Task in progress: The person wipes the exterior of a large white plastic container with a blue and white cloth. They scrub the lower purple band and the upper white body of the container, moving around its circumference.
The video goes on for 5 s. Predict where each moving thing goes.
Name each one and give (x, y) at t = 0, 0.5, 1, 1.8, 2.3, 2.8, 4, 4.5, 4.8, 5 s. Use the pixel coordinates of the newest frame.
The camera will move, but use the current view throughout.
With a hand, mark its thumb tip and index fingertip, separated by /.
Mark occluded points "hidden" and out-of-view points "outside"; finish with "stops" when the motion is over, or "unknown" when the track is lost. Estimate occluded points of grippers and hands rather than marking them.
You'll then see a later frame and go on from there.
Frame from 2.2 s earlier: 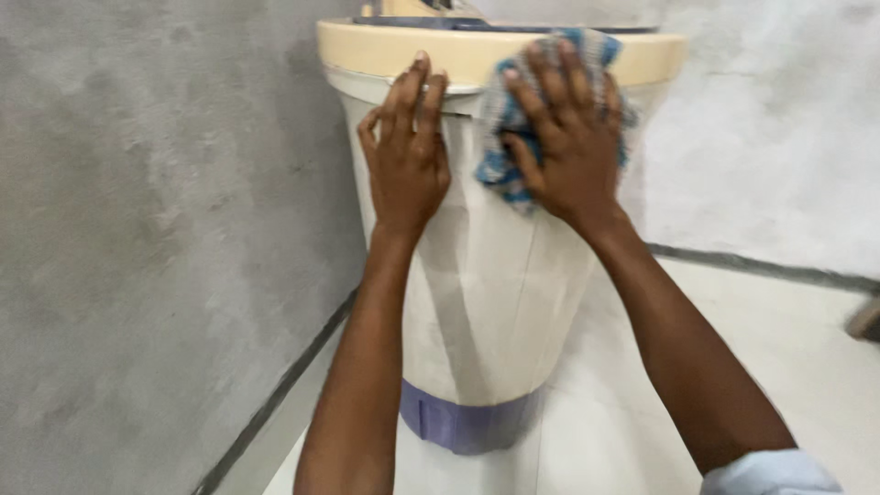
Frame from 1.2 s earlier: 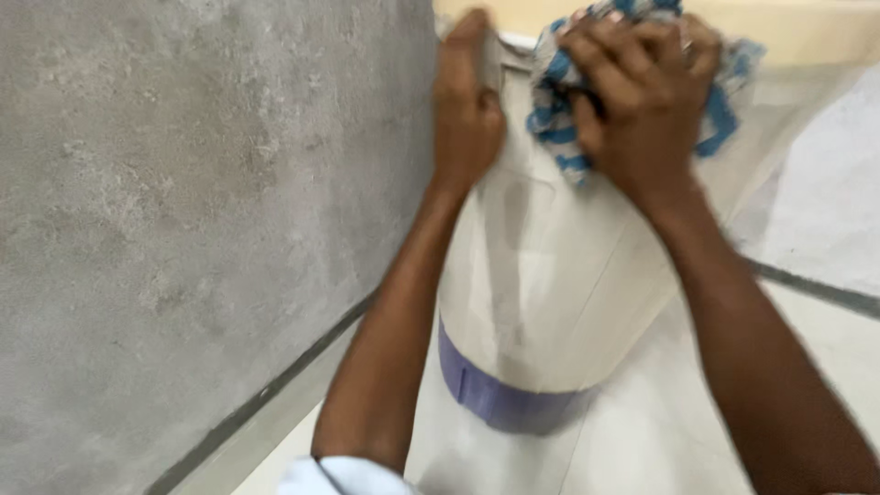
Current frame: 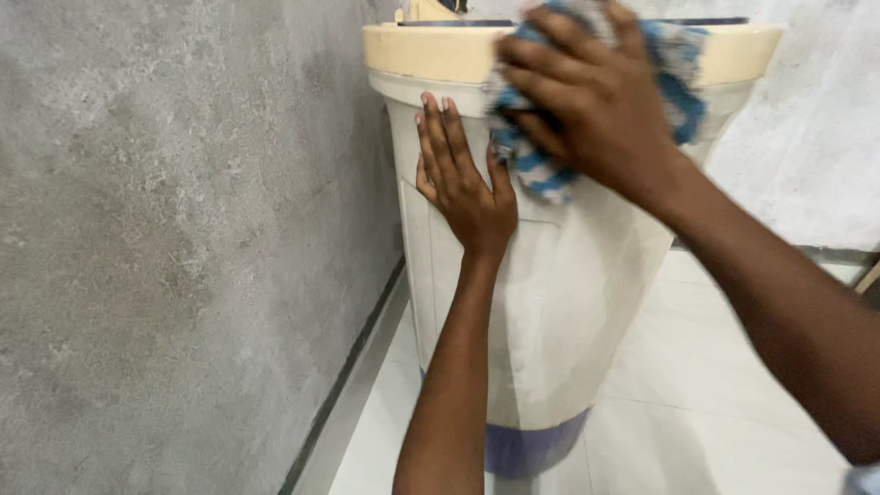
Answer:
blue and white striped cloth: (591, 96) (614, 112) (606, 119) (602, 120) (541, 162) (520, 164) (539, 183) (538, 184) (535, 188) (533, 203)
left hand: (493, 143)/(446, 103) (488, 145)/(442, 106) (482, 144)/(438, 105) (475, 145)/(430, 111) (462, 149)/(433, 113) (471, 153)/(431, 113) (457, 152)/(432, 111) (465, 148)/(443, 113) stops
right hand: (528, 106)/(521, 72) (544, 116)/(547, 82) (544, 117)/(553, 82) (578, 107)/(557, 82) (504, 167)/(507, 139) (504, 160)/(490, 138) (549, 168)/(555, 148) (536, 189)/(572, 139) (513, 198)/(572, 130) (520, 216)/(573, 140)

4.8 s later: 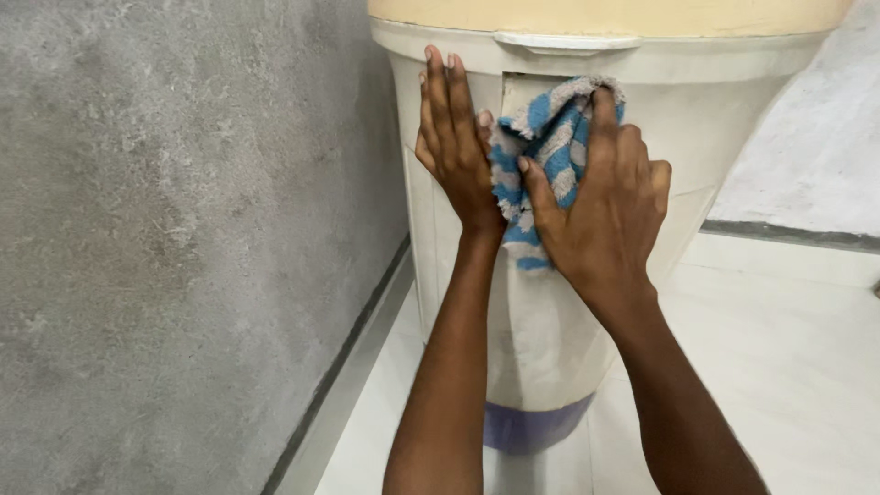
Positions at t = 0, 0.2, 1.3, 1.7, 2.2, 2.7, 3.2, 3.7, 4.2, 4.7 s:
blue and white striped cloth: (553, 158) (549, 176) (531, 236) (504, 226) (517, 188) (505, 191) (471, 204) (511, 216) (492, 222) (488, 245)
left hand: (479, 104)/(453, 61) (481, 103)/(452, 57) (488, 267)/(477, 233) (561, 233)/(540, 185) (585, 206)/(579, 167) (560, 193)/(513, 151) (520, 202)/(469, 169) (555, 197)/(479, 158) (529, 200)/(452, 168) (525, 230)/(458, 187)
right hand: (526, 168)/(605, 93) (532, 189)/(604, 105) (518, 279)/(540, 205) (561, 304)/(580, 217) (602, 289)/(600, 272) (591, 294)/(591, 282) (598, 291)/(599, 279) (601, 290)/(601, 284) (600, 289)/(602, 290) (606, 293)/(609, 269)

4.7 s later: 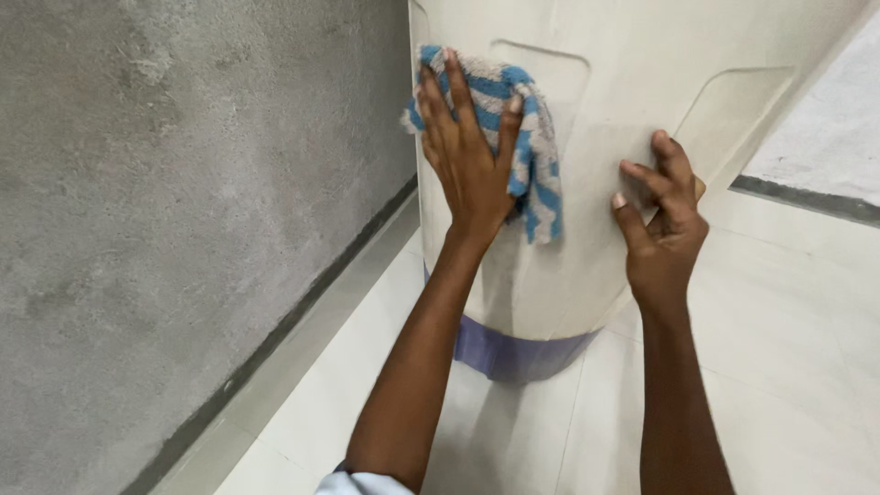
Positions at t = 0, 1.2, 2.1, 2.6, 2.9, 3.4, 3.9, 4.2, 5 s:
blue and white striped cloth: (492, 131) (519, 207) (504, 223) (516, 230) (504, 235) (496, 251) (510, 252) (509, 247) (516, 274)
left hand: (535, 116)/(467, 58) (576, 218)/(526, 162) (543, 213)/(482, 172) (567, 240)/(510, 188) (550, 235)/(489, 191) (530, 240)/(476, 206) (558, 253)/(494, 208) (552, 245)/(486, 205) (564, 289)/(507, 241)
right hand: (617, 202)/(623, 172) (598, 207)/(666, 161) (609, 219)/(653, 174) (606, 227)/(656, 177) (600, 234)/(642, 190) (573, 269)/(589, 237) (583, 274)/(600, 238) (583, 274)/(603, 242) (574, 293)/(593, 255)

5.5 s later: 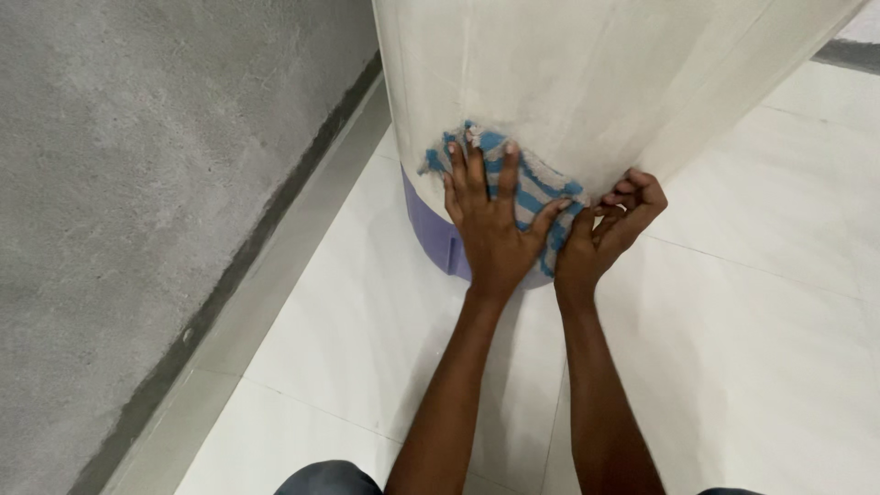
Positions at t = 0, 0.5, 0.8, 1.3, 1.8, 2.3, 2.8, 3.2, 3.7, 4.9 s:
blue and white striped cloth: (506, 190) (496, 184) (490, 185) (497, 196) (497, 209) (498, 214) (496, 225) (495, 215) (489, 219) (490, 202)
left hand: (560, 200)/(496, 144) (544, 188)/(459, 135) (528, 173)/(436, 131) (533, 184)/(443, 144) (525, 193)/(443, 159) (516, 201)/(441, 174) (540, 221)/(456, 186) (532, 210)/(449, 174) (527, 214)/(445, 174) (515, 201)/(445, 179)
right hand: (586, 205)/(627, 172) (560, 194)/(606, 186) (558, 187)/(606, 185) (567, 191)/(601, 185) (574, 190)/(601, 191) (576, 191)/(601, 194) (570, 193)/(590, 199) (562, 203)/(572, 213) (559, 211)/(576, 213) (562, 215)/(577, 221)

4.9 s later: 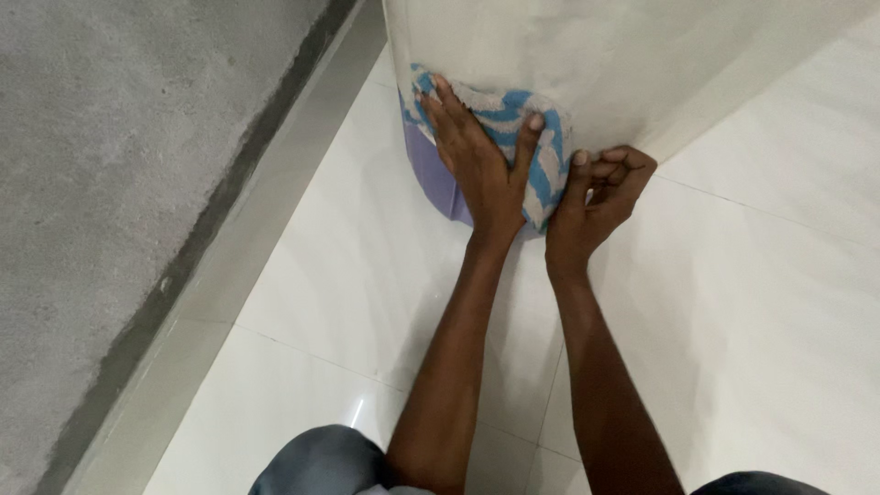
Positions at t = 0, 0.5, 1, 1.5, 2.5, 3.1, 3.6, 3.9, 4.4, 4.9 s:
blue and white striped cloth: (495, 135) (507, 184) (472, 221) (480, 210) (472, 204) (475, 204) (470, 205) (503, 207) (506, 213) (511, 216)
left hand: (525, 132)/(440, 106) (505, 163)/(448, 162) (435, 200)/(436, 205) (452, 181)/(460, 175) (445, 173)/(438, 179) (453, 187)/(445, 181) (444, 182)/(439, 182) (482, 184)/(474, 175) (488, 185)/(480, 176) (504, 205)/(503, 190)
right hand: (585, 148)/(603, 155) (580, 149)/(600, 155) (565, 148)/(598, 150) (567, 142)/(600, 147) (513, 239)/(515, 224) (511, 220)/(517, 205) (505, 233)/(510, 220) (513, 237)/(513, 223) (523, 240)/(524, 227) (524, 245)/(521, 231)

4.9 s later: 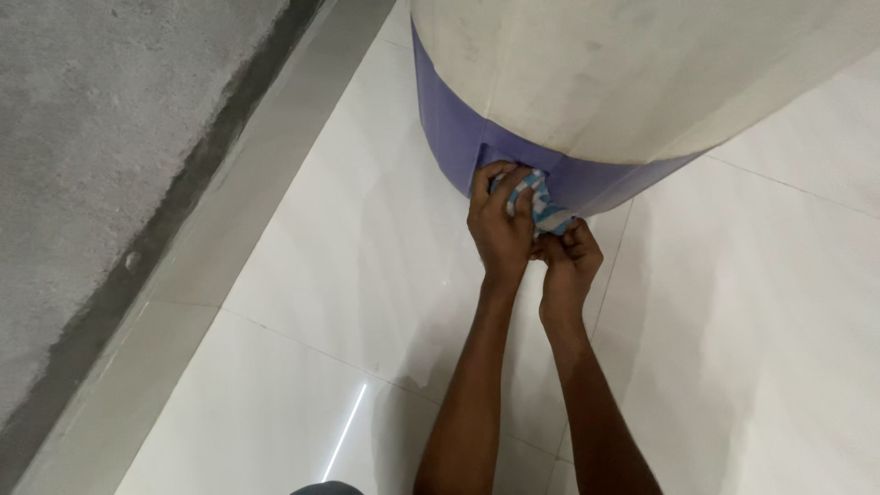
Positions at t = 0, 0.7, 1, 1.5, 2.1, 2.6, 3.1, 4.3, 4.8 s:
blue and white striped cloth: (533, 203) (544, 205) (548, 201) (546, 210) (525, 242) (490, 169) (484, 216) (477, 122) (470, 133)
left hand: (526, 189)/(527, 171) (532, 181)/(528, 165) (534, 181)/(536, 163) (526, 199)/(532, 181) (506, 228)/(501, 212) (485, 155)/(476, 142) (461, 203)/(453, 199) (464, 99)/(430, 58) (439, 100)/(420, 82)
right hand: (544, 238)/(543, 222) (541, 240)/(540, 229) (540, 241)/(536, 232) (543, 246)/(542, 233) (545, 242)/(550, 225) (532, 242)/(532, 230) (536, 249)/(534, 234) outside outside

